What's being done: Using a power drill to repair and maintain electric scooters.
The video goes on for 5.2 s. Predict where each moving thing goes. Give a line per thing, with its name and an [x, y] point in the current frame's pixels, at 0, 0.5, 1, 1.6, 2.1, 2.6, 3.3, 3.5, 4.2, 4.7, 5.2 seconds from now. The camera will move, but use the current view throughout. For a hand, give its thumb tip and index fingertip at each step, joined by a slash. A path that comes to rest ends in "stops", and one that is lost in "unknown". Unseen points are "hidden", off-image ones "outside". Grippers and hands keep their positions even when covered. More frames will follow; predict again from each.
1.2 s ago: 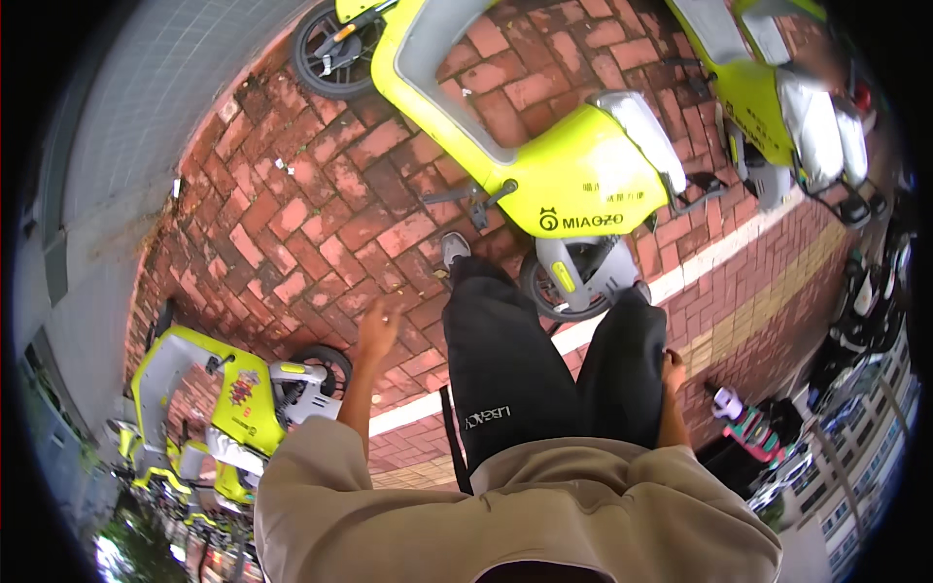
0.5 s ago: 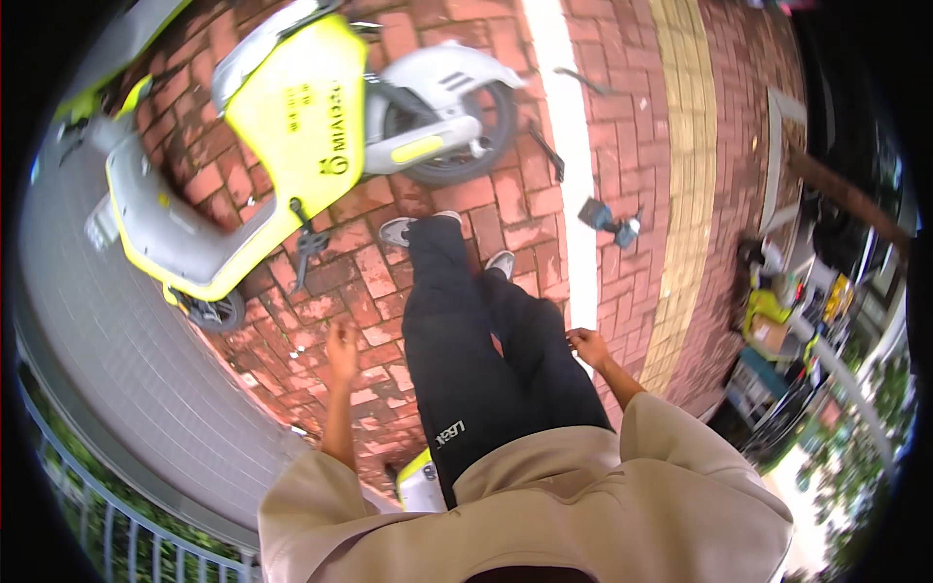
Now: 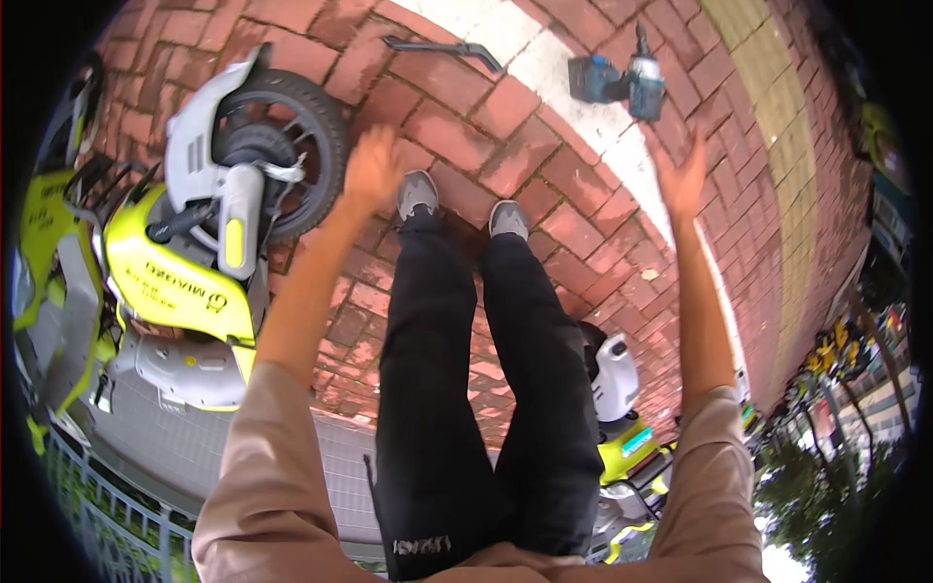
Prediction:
blue cordless impact drill: [621, 85] [639, 128] [516, 322] [466, 355] [463, 355] [463, 346] [324, 314] [318, 316] [303, 317] [302, 313] [301, 331]
black metal kickstand: [445, 50] [429, 62] [421, 274] [395, 311] stops
left hand: [407, 152]/[394, 128] [434, 83]/[424, 66] [428, 298]/[420, 312] [388, 334]/[384, 328] [377, 331]/[376, 327] [376, 350]/[374, 344] [343, 358]/[312, 346] [335, 359]/[307, 351] [323, 359]/[295, 352] [322, 356]/[292, 348] [316, 383]/[288, 371]
right hand: [657, 145]/[702, 133] [638, 107]/[663, 106] [515, 337]/[550, 332] [462, 366]/[485, 364] [489, 395]/[493, 383] [459, 348]/[465, 343] [322, 333]/[322, 329] [316, 333]/[316, 331] [303, 338]/[297, 335] [300, 336]/[295, 333] [297, 341]/[292, 341]

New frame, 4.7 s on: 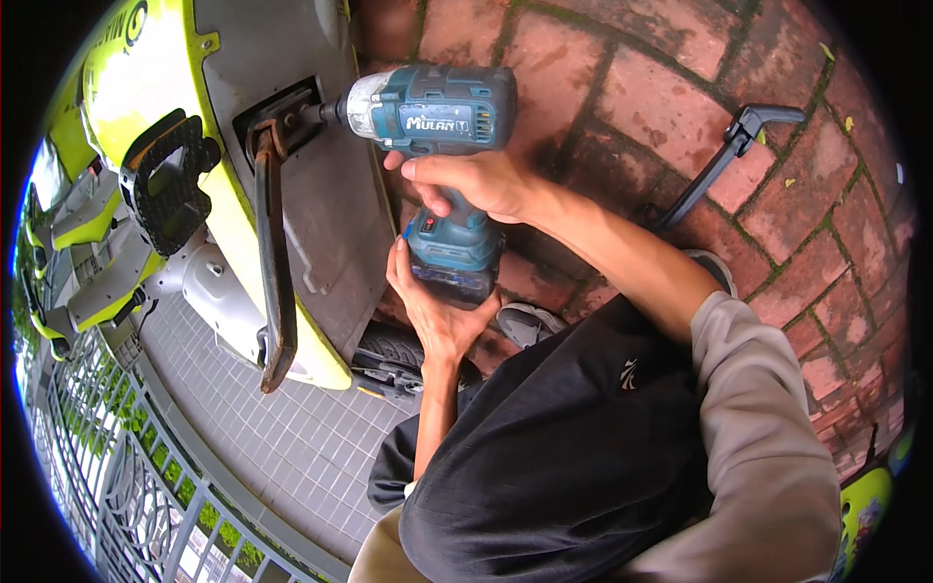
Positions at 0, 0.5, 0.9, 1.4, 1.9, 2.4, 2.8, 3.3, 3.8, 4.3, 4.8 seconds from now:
blue cordless impact drill: [445, 157] [427, 189] [436, 189] [498, 193] [621, 231] [624, 235] [540, 186] [455, 154] [455, 147] [428, 191] [440, 186]
small silver bolt: [293, 119] [293, 119] [293, 119] [293, 119] [293, 119] [354, 88] [476, 102] [601, 139] stops
left hand: [493, 287]/[397, 243] [449, 357]/[343, 292] [466, 341]/[366, 289] [512, 328]/[424, 292] [319, 131]/[345, 109] [362, 98]/[376, 94] [461, 224]/[455, 208] [496, 273]/[404, 228] [499, 260]/[411, 217] [448, 350]/[339, 278] [468, 340]/[370, 273]
right hand: [404, 173]/[393, 171] [380, 173]/[370, 185] [386, 175]/[393, 191] [475, 184]/[447, 187] [612, 218]/[586, 209] [613, 235]/[587, 222] [529, 185]/[496, 183] [427, 158]/[404, 160] [425, 153]/[404, 155] [395, 156]/[379, 168] [399, 161]/[394, 173]

